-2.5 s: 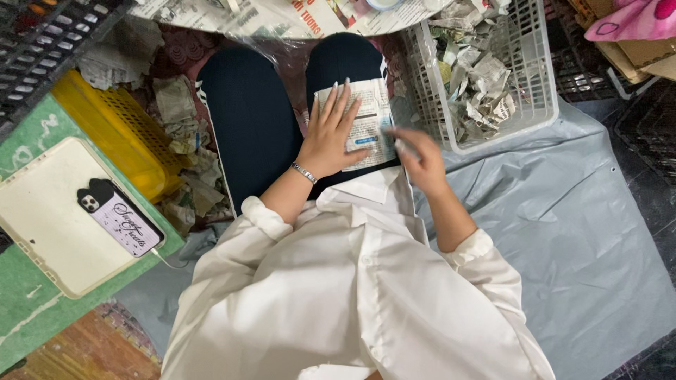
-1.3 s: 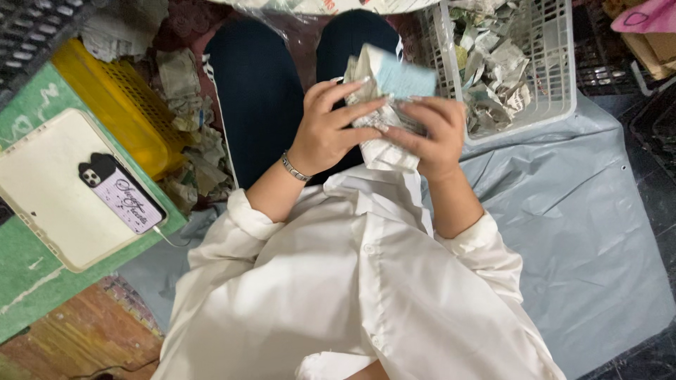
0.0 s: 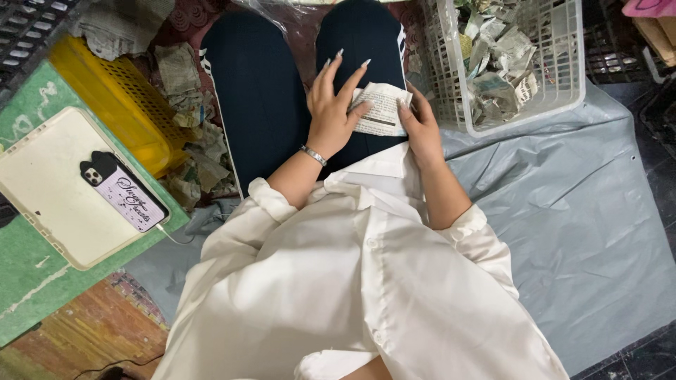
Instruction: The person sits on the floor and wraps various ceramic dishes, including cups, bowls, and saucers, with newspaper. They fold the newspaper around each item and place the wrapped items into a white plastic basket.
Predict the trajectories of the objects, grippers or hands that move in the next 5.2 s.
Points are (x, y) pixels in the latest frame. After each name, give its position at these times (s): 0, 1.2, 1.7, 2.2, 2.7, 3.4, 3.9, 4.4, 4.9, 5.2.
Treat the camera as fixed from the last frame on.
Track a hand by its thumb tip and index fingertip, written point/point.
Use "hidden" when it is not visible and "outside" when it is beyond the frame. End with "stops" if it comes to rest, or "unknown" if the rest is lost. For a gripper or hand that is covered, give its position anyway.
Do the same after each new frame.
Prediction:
small folded newspaper sheet: (379, 110) (389, 99) (400, 88) (375, 91) (370, 91) (369, 96) (385, 96) (403, 98) (367, 109) (364, 118)
folded newspaper wad: hidden hidden outside (344, 97) (341, 71) (356, 97) (359, 99) (360, 88) (352, 104) (351, 104)
left hand: (370, 102)/(362, 68) outside outside (358, 108)/(363, 96) (354, 98)/(362, 99) (360, 113)/(365, 111) (360, 102)/(368, 106) (355, 90)/(362, 89) (350, 102)/(365, 106) (360, 102)/(365, 111)
right hand: (401, 105)/(407, 85) (401, 109)/(406, 109) (417, 98)/(422, 91) (392, 100)/(398, 86) (374, 109)/(392, 92) (362, 135)/(356, 86) (374, 115)/(386, 71) (411, 96)/(409, 90) (368, 109)/(355, 77) (360, 113)/(344, 78)

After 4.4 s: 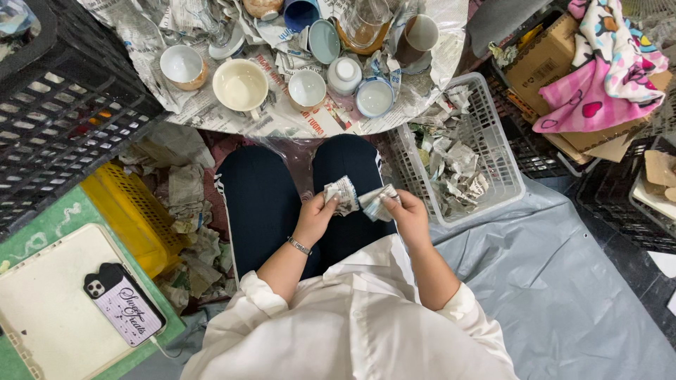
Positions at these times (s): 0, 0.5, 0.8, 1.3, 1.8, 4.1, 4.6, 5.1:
small folded newspaper sheet: (377, 202) (349, 212) (348, 220) (352, 209) (324, 65) hidden hidden hidden
folded newspaper wad: (341, 195) (337, 210) (336, 209) (343, 205) (324, 70) hidden hidden hidden
left hand: (337, 197)/(343, 196) (335, 208)/(347, 209) (343, 207)/(347, 213) (347, 211)/(338, 211) (314, 67)/(305, 61) (309, 1)/outside (273, 28)/(276, 30) (252, 28)/(262, 25)
right hand: (384, 200)/(381, 195) (351, 214)/(340, 191) (346, 217)/(331, 192) (353, 212)/(344, 193) (335, 83)/(341, 74) unknown

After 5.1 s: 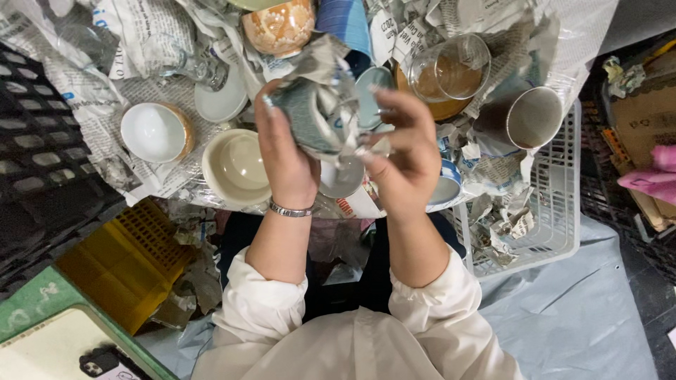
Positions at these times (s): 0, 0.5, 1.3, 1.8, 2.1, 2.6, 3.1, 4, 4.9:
newspaper sheet with blue headline: (315, 108) (303, 116) (300, 121) (305, 113) (295, 111) (298, 110) (258, 109) (266, 109) (271, 108)
white ceramic cup: hidden hidden hidden hidden (338, 94) (358, 109) (381, 86) (460, 60) (442, 66)
left hand: (269, 109)/(281, 81) (240, 109)/(266, 87) (230, 117)/(259, 85) (238, 110)/(263, 82) (243, 107)/(281, 78) (229, 108)/(263, 85) (183, 133)/(201, 97) (188, 120)/(213, 83) (197, 117)/(225, 81)
right hand: (359, 155)/(370, 146) (328, 162)/(340, 125) (350, 144)/(347, 136) (345, 167)/(346, 154) (339, 181)/(328, 161) (329, 169)/(333, 145) (378, 110)/(388, 99) (448, 75)/(460, 71) (428, 78)/(436, 75)

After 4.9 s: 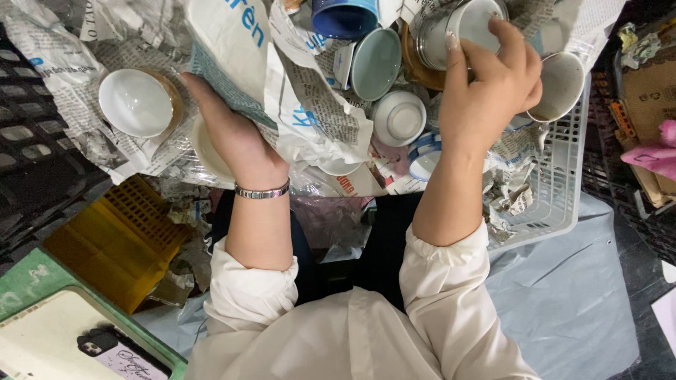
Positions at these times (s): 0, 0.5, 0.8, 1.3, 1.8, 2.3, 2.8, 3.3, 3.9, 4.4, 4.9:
newspaper sheet with blue headline: (272, 76) (323, 89) (318, 143) (405, 297) (409, 315) (396, 287) (395, 279) (395, 258) (397, 315) (400, 281) (407, 274)
left hand: (189, 82)/(221, 41) (255, 96)/(261, 47) (291, 110)/(290, 69) (400, 371)/(397, 345) (396, 312)/(404, 298) (395, 326)/(402, 275) (356, 314)/(360, 284) (347, 323)/(351, 304) (351, 324)/(346, 307) (391, 316)/(402, 300) (385, 309)/(379, 303)
right hand: (449, 48)/(458, 46) (370, 117)/(394, 51) (412, 130)/(423, 102) (410, 286)/(406, 244) (435, 307)/(451, 308) (400, 295)/(410, 266) (405, 339)/(401, 318) (422, 304)/(414, 296) (420, 312)/(422, 291) (424, 323)/(422, 316) (427, 316)/(407, 300)

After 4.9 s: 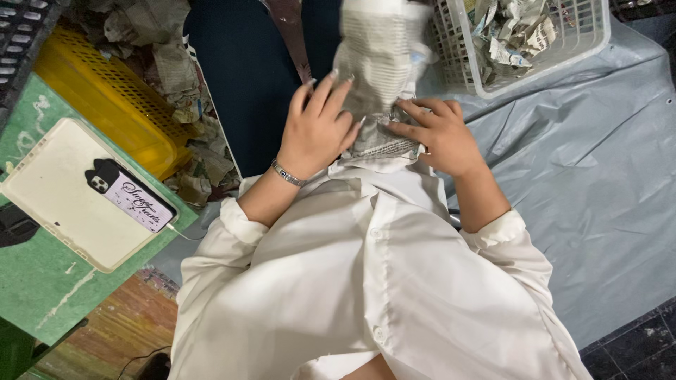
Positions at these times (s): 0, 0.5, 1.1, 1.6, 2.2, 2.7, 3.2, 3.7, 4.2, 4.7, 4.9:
newspaper sheet with blue headline: (380, 84) (378, 93) (385, 79) (406, 84) (394, 97) (375, 79) (371, 93) (374, 98) (383, 94) (380, 82) (389, 76)
left hand: (358, 127)/(347, 115) (370, 117)/(367, 78) (360, 130)/(388, 99) (373, 130)/(385, 108) (355, 141)/(371, 110) (339, 115)/(335, 118) (340, 109)/(304, 72) (381, 140)/(383, 100) (385, 132)/(382, 87) (389, 122)/(380, 80) (390, 132)/(382, 85)
right hand: (420, 152)/(389, 126) (422, 155)/(397, 139) (429, 141)/(418, 132) (440, 128)/(428, 122) (443, 115)/(440, 112) (427, 76)/(430, 67) (417, 81)/(423, 81) (416, 85)/(418, 83) (458, 86)/(445, 78) (411, 113)/(411, 97) (435, 91)/(423, 81)

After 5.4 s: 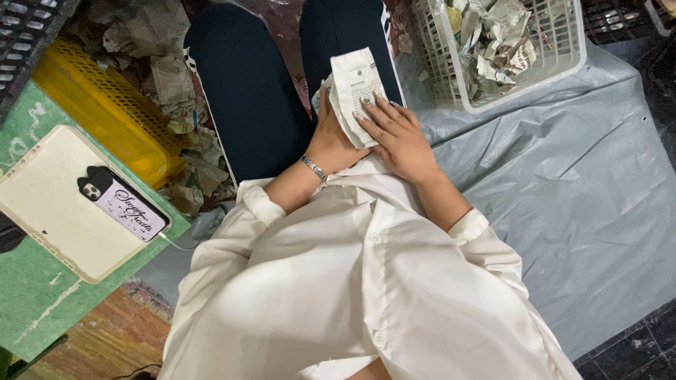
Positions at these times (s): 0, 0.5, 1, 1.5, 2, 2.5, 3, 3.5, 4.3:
newspaper sheet with blue headline: (357, 97) (348, 111) (347, 119) (352, 123) (355, 122) (367, 112) (376, 111) (387, 109) (382, 101)
left hand: (379, 142)/(373, 93) (364, 149)/(365, 107) (334, 153)/(309, 89) (377, 127)/(388, 95) (377, 150)/(376, 79) (361, 172)/(363, 131) (363, 133)/(349, 121) (392, 133)/(388, 95) (379, 123)/(361, 85)
right hand: (376, 145)/(362, 118) (364, 163)/(343, 145) (358, 172)/(345, 151) (357, 194)/(346, 173) (408, 133)/(383, 128) (411, 135)/(394, 124) (393, 96)/(409, 93) (407, 94)/(417, 103) (392, 138)/(405, 117)

